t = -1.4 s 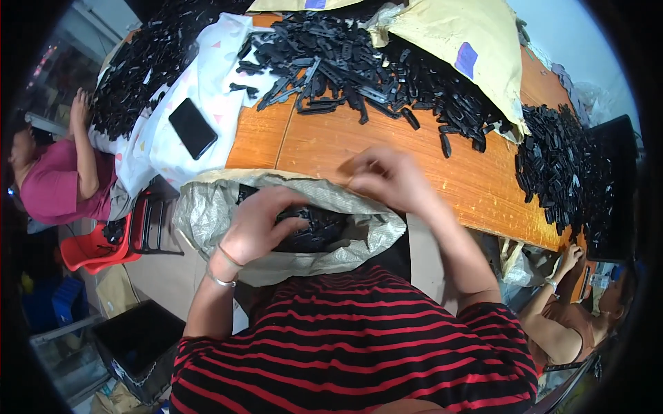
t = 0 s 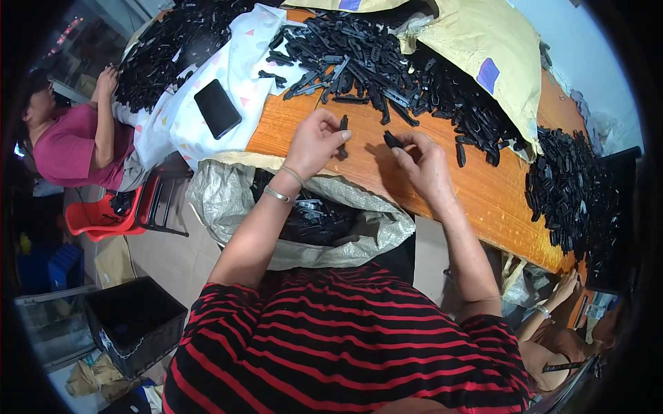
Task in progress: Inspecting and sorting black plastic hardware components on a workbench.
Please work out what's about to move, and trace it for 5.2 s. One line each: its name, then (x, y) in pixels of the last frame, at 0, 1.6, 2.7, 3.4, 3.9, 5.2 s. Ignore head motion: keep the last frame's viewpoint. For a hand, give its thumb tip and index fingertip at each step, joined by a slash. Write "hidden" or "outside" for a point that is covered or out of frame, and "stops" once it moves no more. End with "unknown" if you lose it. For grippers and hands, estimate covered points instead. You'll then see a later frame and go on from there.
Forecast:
long black plastic clip piece: (343, 137) (317, 162) hidden hidden hidden hidden
short black plastic clip piece: (394, 142) (326, 175) hidden hidden hidden hidden
long black plastic clip piece: (350, 100) (350, 100) (356, 117) (349, 129) (342, 123) (353, 136)
short black plastic clip piece: (461, 154) (461, 154) (428, 157) (368, 126) (362, 128) (358, 143)
left hand: (348, 136)/(340, 132) (322, 171)/(328, 155) (347, 117)/(344, 110) (356, 139)/(351, 118) (354, 135)/(343, 107) (357, 148)/(354, 116)
right hand: (396, 150)/(398, 140) (327, 190)/(342, 177) (430, 160)/(432, 151) (370, 137)/(372, 126) (368, 139)/(367, 124) (357, 149)/(361, 125)

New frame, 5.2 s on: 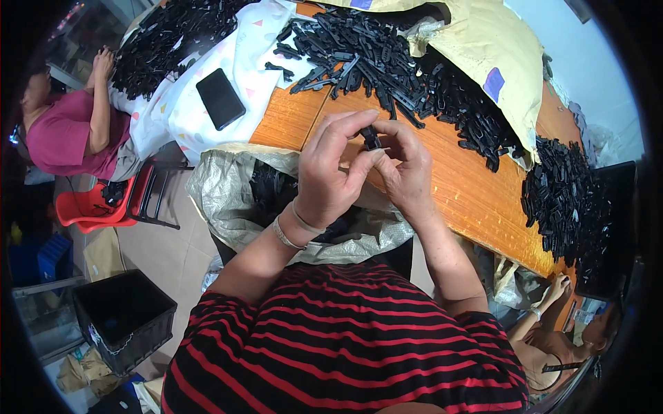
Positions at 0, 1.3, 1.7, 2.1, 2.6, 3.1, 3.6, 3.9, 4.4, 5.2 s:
long black plastic clip piece: hidden (393, 115) (389, 115) (385, 109) (383, 125) (402, 131) (391, 132) (389, 130) (383, 125) (381, 127)
short black plastic clip piece: hidden hidden (425, 111) (416, 130) (427, 149) (412, 146) (405, 138) (412, 133) (397, 131) (391, 134)
left hand: (369, 147)/(370, 115) (304, 178)/(305, 173) (386, 112)/(390, 107) (384, 123)/(376, 115) (385, 129)/(385, 123) (401, 135)/(403, 129) (390, 136)/(392, 127) (390, 134)/(391, 124) (387, 136)/(387, 124) (395, 139)/(395, 120)
right hand: (367, 148)/(373, 124) (380, 159)/(387, 155) (429, 120)/(428, 110) (423, 133)/(426, 126) (427, 134)/(428, 143) (416, 133)/(410, 137) (411, 150)/(413, 135) (416, 143)/(419, 132) (399, 143)/(404, 130) (384, 143)/(394, 129)

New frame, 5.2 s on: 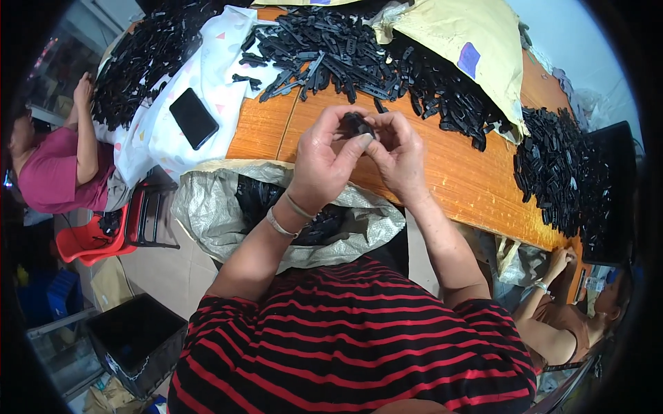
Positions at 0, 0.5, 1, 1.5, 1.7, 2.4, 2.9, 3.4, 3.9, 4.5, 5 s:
long black plastic clip piece: (379, 106) (379, 106) (373, 112) (366, 118) (360, 109) (357, 110) (312, 153) hidden hidden hidden hidden
short black plastic clip piece: hidden hidden (404, 109) (391, 114) (374, 116) (365, 113) hidden hidden hidden hidden hidden
long black plastic clip piece: hidden hidden hidden hidden hidden hidden hidden (350, 98) (351, 112) (347, 107) (357, 110)
short black plastic clip piece: hidden hidden hidden hidden hidden hidden hidden (408, 100) (397, 111) (401, 119) (384, 116)
left hand: (366, 135)/(365, 115) (332, 161)/(329, 159) (390, 117)/(379, 112) (367, 121)/(366, 107) (365, 118)/(364, 102) (366, 120)/(364, 99) (326, 164)/(324, 162) (344, 98)/(349, 91) (343, 105)/(346, 101) (346, 118)/(343, 101) (364, 107)/(365, 105)
right hand: (359, 140)/(367, 123) (407, 129)/(411, 125) (401, 117)/(412, 110) (393, 122)/(393, 116) (380, 123)/(380, 113) (365, 126)/(373, 110) (320, 185)/(335, 178) (414, 98)/(413, 94) (412, 120)/(408, 111) (408, 123)/(399, 110) (375, 119)/(379, 112)

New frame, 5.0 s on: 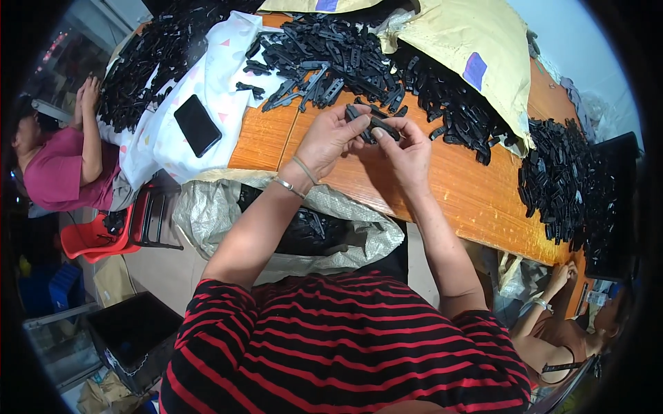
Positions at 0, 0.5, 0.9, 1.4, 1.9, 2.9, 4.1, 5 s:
long black plastic clip piece: (357, 121) (353, 131) (352, 127) (346, 133) (321, 152) hidden hidden hidden
short black plastic clip piece: (384, 127) (378, 127) (366, 132) (358, 136) (328, 158) hidden hidden hidden
long black plastic clip piece: (373, 108) (373, 108) (373, 108) (373, 108) (373, 108) (378, 113) (357, 120) (353, 119)
short black plastic clip piece: (400, 113) (400, 113) (400, 113) (400, 113) (400, 113) (399, 113) (373, 126) (364, 127)
left hand: (364, 118)/(366, 116) (355, 136)/(355, 124) (359, 139)/(357, 121) (358, 141)/(355, 127) (333, 160)/(331, 159) (368, 104)/(367, 105) (363, 128)/(365, 112) (367, 132)/(363, 108)
right hand: (375, 131)/(380, 123) (377, 139)/(378, 128) (367, 140)/(370, 128) (355, 146)/(364, 126) (320, 182)/(332, 165) (404, 120)/(402, 112) (378, 131)/(383, 122) (370, 134)/(378, 126)

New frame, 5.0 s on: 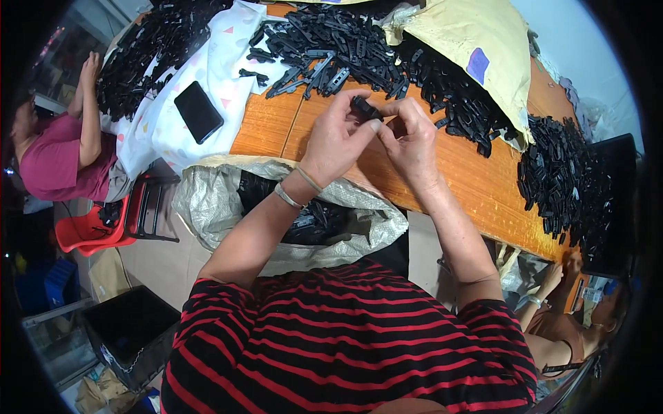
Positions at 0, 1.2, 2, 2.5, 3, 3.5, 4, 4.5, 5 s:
long black plastic clip piece: hidden hidden (332, 84) (364, 114) (363, 111) (361, 113) (361, 121) (338, 159) hidden
short black plastic clip piece: hidden hidden (412, 131) (378, 122) (378, 116) (372, 121) (369, 126) (341, 163) hidden
left hand: (374, 120)/(370, 96) (315, 191)/(320, 180) (331, 92)/(326, 82) (369, 124)/(369, 113) (369, 126)/(371, 113) (371, 130)/(372, 111) (373, 133)/(370, 119) (344, 164)/(342, 164) (335, 124)/(332, 114)
right hand: (376, 122)/(384, 114) (410, 149)/(411, 143) (412, 135)/(418, 129) (380, 128)/(378, 119) (381, 124)/(383, 116) (376, 132)/(381, 119) (363, 136)/(373, 115) (357, 176)/(364, 156) (443, 122)/(450, 116)

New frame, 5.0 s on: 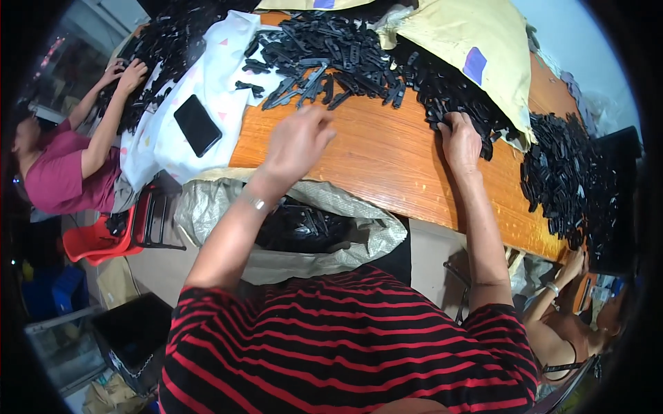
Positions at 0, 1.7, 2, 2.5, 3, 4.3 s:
long black plastic clip piece: hidden (341, 123) (342, 123) (340, 125) (333, 135) hidden
short black plastic clip piece: (445, 122) (363, 131) (361, 126) (354, 133) (343, 140) hidden
left hand: (331, 133)/(327, 124) (343, 128)/(344, 119) (347, 131)/(348, 117) (351, 138)/(349, 117) (344, 150)/(341, 129) (369, 104)/(354, 101)
right hand: (441, 125)/(448, 118) (361, 137)/(366, 125) (362, 132)/(366, 121) (356, 139)/(362, 128) (340, 150)/(351, 134) (420, 135)/(428, 126)

